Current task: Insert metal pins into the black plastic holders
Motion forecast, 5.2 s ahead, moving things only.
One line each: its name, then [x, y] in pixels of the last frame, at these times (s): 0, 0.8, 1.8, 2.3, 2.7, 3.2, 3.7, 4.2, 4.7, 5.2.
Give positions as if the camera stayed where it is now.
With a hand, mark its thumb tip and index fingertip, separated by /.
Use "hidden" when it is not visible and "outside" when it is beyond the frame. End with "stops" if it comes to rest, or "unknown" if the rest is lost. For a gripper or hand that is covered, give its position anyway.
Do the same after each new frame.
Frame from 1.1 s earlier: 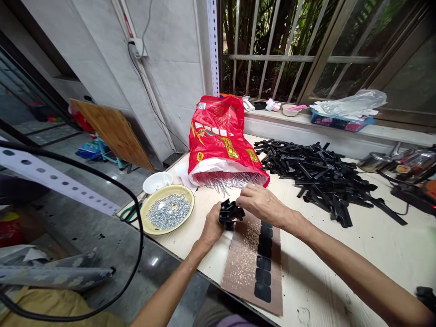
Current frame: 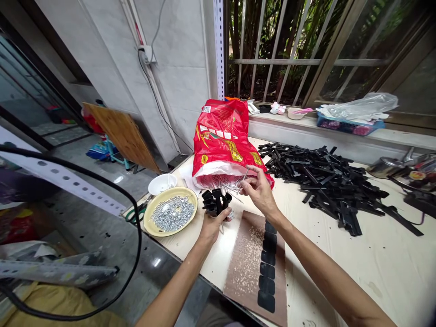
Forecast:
bunch of black plastic holders: [216, 202] [216, 202] [214, 212] [227, 205] [225, 203] [224, 210] [221, 201] [222, 203] [214, 200] [218, 200]
thin metal pin: [243, 179] [232, 185] hidden hidden hidden hidden hidden hidden hidden hidden
thin metal pin: hidden hidden hidden [240, 167] [227, 183] hidden hidden hidden hidden hidden
left hand: [230, 210]/[226, 204] [229, 210]/[225, 208] [231, 212]/[226, 206] [237, 215]/[233, 205] [235, 213]/[230, 202] [223, 215]/[223, 207] [230, 213]/[225, 201] [234, 214]/[229, 202] [224, 211]/[218, 202] [232, 209]/[227, 207]
right hand: [243, 184]/[247, 168] [236, 188]/[230, 182] [237, 195]/[238, 198] [237, 177]/[241, 159] [234, 181]/[230, 179] [232, 189]/[233, 191] [240, 183]/[238, 176] [227, 193]/[225, 187] [239, 190]/[238, 190] [240, 190]/[238, 190]

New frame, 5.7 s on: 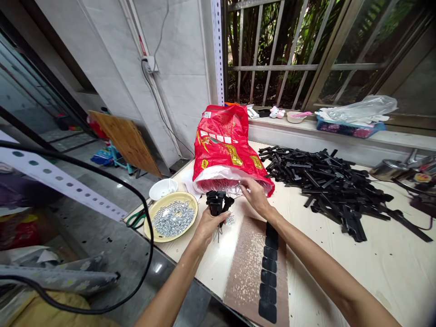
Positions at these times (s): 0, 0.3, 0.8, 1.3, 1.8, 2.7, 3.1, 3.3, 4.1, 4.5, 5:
bunch of black plastic holders: [219, 203] [224, 202] [223, 197] [248, 191] [276, 185] [282, 199] [286, 205] [283, 202] stops
black plastic holder with pin: hidden hidden hidden hidden hidden [316, 223] [323, 239] [324, 238] [293, 243] [291, 242] [301, 247]
left hand: [232, 212]/[227, 209] [238, 213]/[233, 209] [239, 206]/[235, 202] [251, 188]/[251, 186] [280, 189]/[276, 188] [278, 207]/[276, 200] [285, 211]/[280, 201] [245, 205]/[247, 204] [236, 219]/[235, 220] [255, 229]/[253, 229] [254, 229]/[253, 227]
right hand: [242, 186]/[240, 182] [237, 184]/[240, 176] [244, 189]/[240, 182] [251, 197]/[253, 179] [278, 190]/[275, 184] [314, 219]/[318, 213] [300, 236]/[293, 230] [304, 234]/[301, 231] [274, 235]/[266, 229] [267, 234]/[259, 228] [267, 234]/[266, 234]

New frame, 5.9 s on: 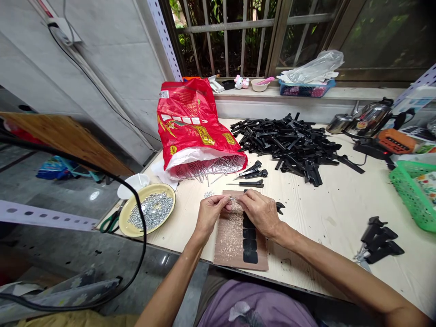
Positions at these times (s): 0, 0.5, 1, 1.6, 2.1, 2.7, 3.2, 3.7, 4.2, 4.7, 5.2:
black plastic holder with pin: [267, 205] [265, 207] [264, 209] [270, 212] [273, 209] [273, 213] [272, 211] [273, 209] [277, 205] [298, 211] [288, 219]
left hand: [230, 199]/[231, 199] [232, 197]/[232, 203] [234, 197]/[234, 202] [235, 199]/[236, 205] [238, 198]/[236, 206] [242, 201]/[239, 209] [243, 200]/[240, 208] [243, 199]/[244, 209] [246, 201]/[248, 204] [265, 215]/[265, 219] [260, 201]/[257, 204]
right hand: [240, 201]/[241, 203] [241, 202]/[240, 203] [242, 203]/[241, 204] [245, 204]/[244, 206] [247, 203]/[247, 206] [248, 206]/[248, 209] [251, 206]/[249, 208] [253, 205]/[252, 207] [263, 200]/[262, 203] [286, 207]/[282, 207] [269, 211]/[260, 204]

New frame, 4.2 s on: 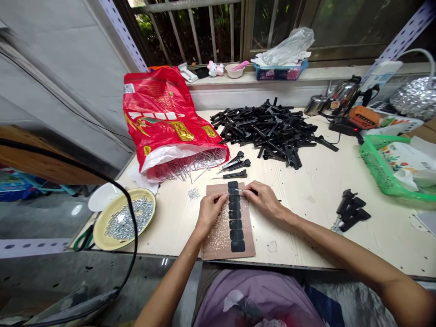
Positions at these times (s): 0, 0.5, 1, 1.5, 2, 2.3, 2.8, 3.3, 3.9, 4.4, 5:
black plastic holder with pin: [259, 193] [278, 197] [269, 206] [271, 208] [276, 207] [275, 207] [258, 202] [265, 189] [268, 191] [262, 202] [260, 203]
left hand: [229, 195]/[231, 197] [248, 206]/[249, 209] [241, 193]/[239, 196] [239, 198]/[237, 199] [241, 198]/[239, 197] [241, 197]/[239, 197] [237, 196]/[234, 195] [221, 191]/[219, 184] [215, 201]/[218, 199] [219, 210]/[224, 203] [225, 200]/[226, 202]
right hand: [245, 191]/[244, 194] [267, 194]/[263, 195] [251, 201]/[242, 196] [250, 202]/[246, 202] [252, 202]/[249, 202] [249, 201]/[248, 203] [244, 201]/[241, 202] [245, 189]/[245, 191] [253, 190]/[248, 189] [248, 201]/[242, 199] [240, 204]/[234, 201]

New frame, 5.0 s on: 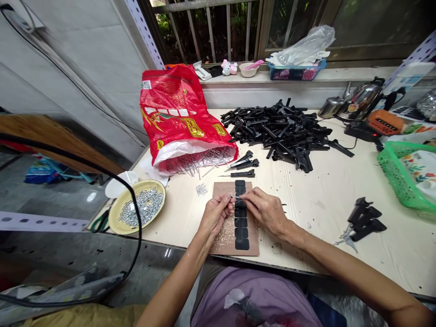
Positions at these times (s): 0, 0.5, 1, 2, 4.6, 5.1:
black plastic holder with pin: [267, 203] [273, 203] [271, 203] [269, 200] [273, 194] [276, 194]
right hand: [246, 201]/[241, 198] [247, 200]/[245, 199] [248, 198]/[245, 197] [245, 195]/[245, 196] [250, 200]/[249, 202] [257, 197]/[256, 199]

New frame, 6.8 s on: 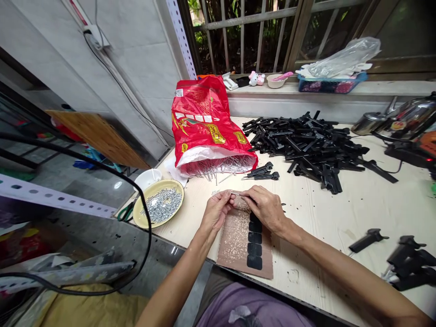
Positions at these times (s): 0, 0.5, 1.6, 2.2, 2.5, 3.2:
black plastic holder with pin: [266, 201] [270, 202] [281, 210] [292, 215] stops
left hand: [232, 194]/[233, 195] [234, 194]/[235, 193] [246, 200]/[244, 203] [259, 205]/[260, 206] [259, 206]/[260, 205] [257, 210]/[262, 207]
right hand: [244, 199]/[241, 196] [248, 199]/[246, 198] [258, 205]/[255, 207] [270, 209]/[267, 209] stops

